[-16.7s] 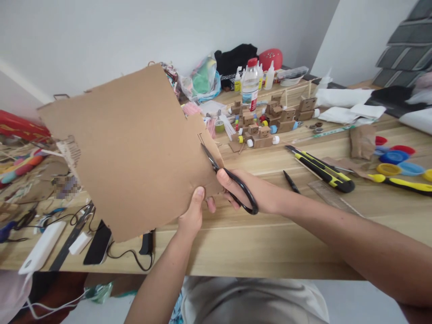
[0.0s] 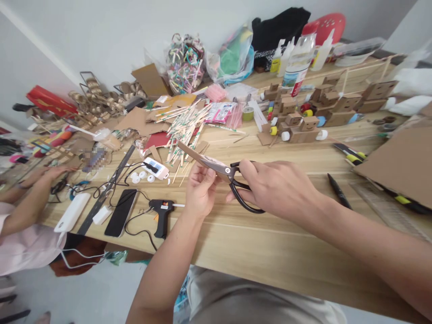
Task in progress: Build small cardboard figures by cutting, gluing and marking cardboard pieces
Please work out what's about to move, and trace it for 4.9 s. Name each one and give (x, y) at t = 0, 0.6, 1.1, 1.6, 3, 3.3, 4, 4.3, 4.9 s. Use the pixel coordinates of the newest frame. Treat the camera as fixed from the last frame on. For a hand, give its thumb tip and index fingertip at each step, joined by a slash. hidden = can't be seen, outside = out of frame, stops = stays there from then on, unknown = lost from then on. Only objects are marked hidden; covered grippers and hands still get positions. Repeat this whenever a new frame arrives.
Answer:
black-handled scissors: (234, 176) (233, 177) (233, 177) (247, 170) (258, 180) (263, 188) stops
small cardboard strip with one dark side: (202, 161) (200, 160) (199, 160) (199, 160) (214, 162) (230, 170) (242, 169) (241, 170) (236, 173)
left hand: (218, 169)/(209, 166) (215, 166)/(206, 165) (217, 166)/(206, 165) (211, 165)/(204, 163) (215, 171)/(217, 164) (237, 177)/(228, 183) (246, 174)/(236, 186) (240, 170)/(232, 186) (241, 174)/(237, 179)
right hand: (233, 183)/(241, 174) (229, 186)/(239, 174) (230, 185)/(239, 175) (234, 177)/(240, 177) (265, 176)/(261, 180) (224, 179)/(224, 172) (227, 168)/(239, 178) (231, 157)/(243, 168) (229, 173)/(240, 170)

